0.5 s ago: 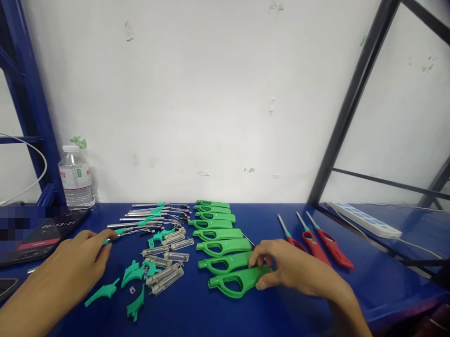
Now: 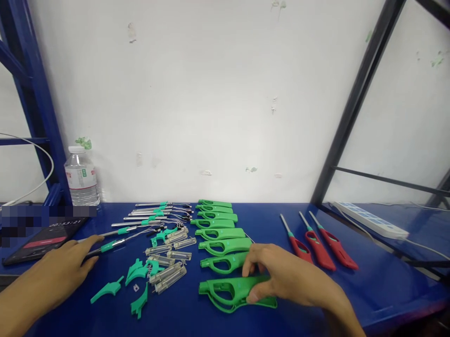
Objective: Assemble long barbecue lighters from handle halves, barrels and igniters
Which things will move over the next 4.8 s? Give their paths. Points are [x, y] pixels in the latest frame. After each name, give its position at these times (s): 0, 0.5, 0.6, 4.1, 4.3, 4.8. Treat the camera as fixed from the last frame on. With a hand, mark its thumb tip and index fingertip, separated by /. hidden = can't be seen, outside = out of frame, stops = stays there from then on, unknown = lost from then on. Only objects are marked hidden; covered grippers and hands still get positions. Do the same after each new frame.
green handle base half: [238, 297] [240, 296] [240, 296] [237, 307] [237, 307] [237, 311]
green handle cover half: [240, 286] [280, 237] [280, 241] stops
metal barrel with teal collar and wires: [111, 247] [110, 254] [110, 253] [187, 311] [188, 313] [185, 321]
right hand: [248, 312]/[243, 280] [278, 240]/[282, 240] [279, 241]/[284, 240] [244, 309]/[245, 305] [246, 312]/[245, 305] [243, 314]/[241, 306]

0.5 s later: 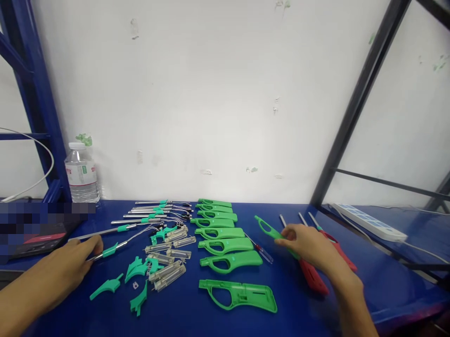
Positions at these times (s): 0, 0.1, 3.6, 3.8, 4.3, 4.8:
green handle base half: [238, 296] [238, 296] [235, 306] [235, 306] [235, 310] [234, 311]
metal barrel with teal collar and wires: [109, 251] [109, 250] [186, 309] [187, 312] [183, 319] [187, 315]
right hand: [277, 240]/[281, 240] [278, 241]/[283, 240] [243, 309]/[243, 304] [245, 311]/[244, 304] [242, 313]/[240, 305] [241, 314]/[238, 309]

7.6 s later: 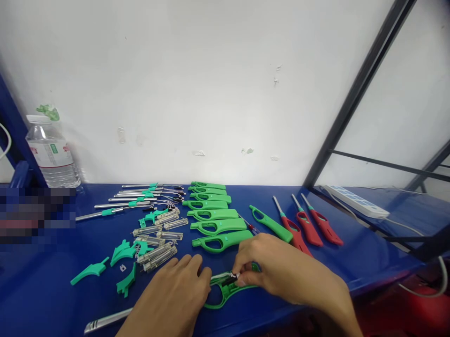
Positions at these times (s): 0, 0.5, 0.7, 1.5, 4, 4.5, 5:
teal plastic trigger: [127, 280] [127, 280] [127, 280] [127, 280] [133, 289] [151, 286] [189, 288]
left hand: [194, 279]/[204, 287] [180, 287]/[203, 289] [181, 290]/[203, 290] [180, 290]/[209, 271] [127, 271]/[153, 266] [130, 275]/[134, 287] unknown

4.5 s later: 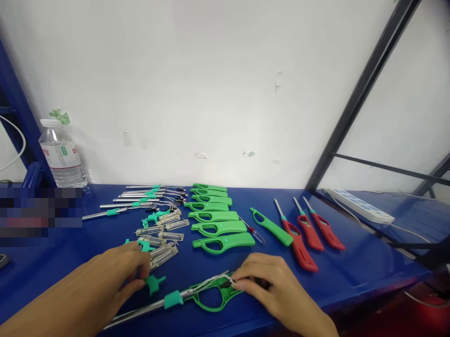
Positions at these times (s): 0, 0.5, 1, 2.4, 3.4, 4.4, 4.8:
metal barrel with teal collar and wires: [173, 300] [174, 299] [176, 299] [175, 293] [176, 292] stops
teal plastic trigger: [153, 283] [186, 287] [221, 292] [216, 288] [219, 284] stops
right hand: [230, 283]/[227, 287] [231, 283]/[229, 288] [231, 281]/[228, 285] [232, 281]/[230, 287] [236, 276]/[233, 288] [231, 287]/[236, 293] [230, 286]/[235, 293]

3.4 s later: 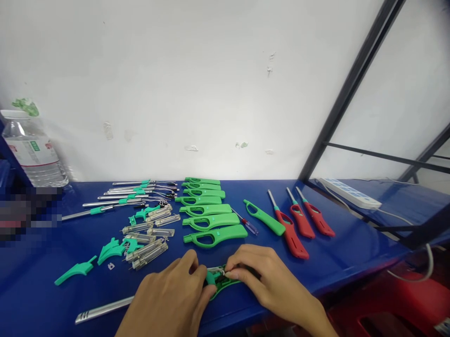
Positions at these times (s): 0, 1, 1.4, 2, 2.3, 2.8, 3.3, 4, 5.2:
left hand: [198, 279]/[201, 290] [197, 281]/[206, 290] [181, 284]/[200, 290] [179, 284]/[204, 287] [179, 285]/[208, 285] [180, 283]/[211, 282] [172, 286]/[209, 284] [168, 281]/[189, 291] [173, 276]/[183, 294]
right hand: [227, 269]/[224, 281] [221, 281]/[227, 285] [220, 280]/[226, 285] [222, 282]/[225, 288] [222, 281]/[228, 287] [223, 283]/[230, 287] [222, 283]/[232, 292] [222, 285]/[226, 289] [225, 269]/[223, 276]

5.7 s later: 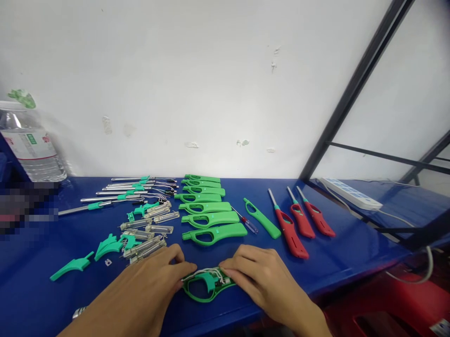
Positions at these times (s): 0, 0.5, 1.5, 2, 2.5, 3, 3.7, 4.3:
left hand: [170, 273]/[197, 278] [165, 280]/[202, 280] [175, 280]/[201, 291] [172, 276]/[198, 287] [177, 272]/[198, 288] [174, 276]/[199, 284] [174, 272]/[193, 288] [176, 282]/[191, 291]

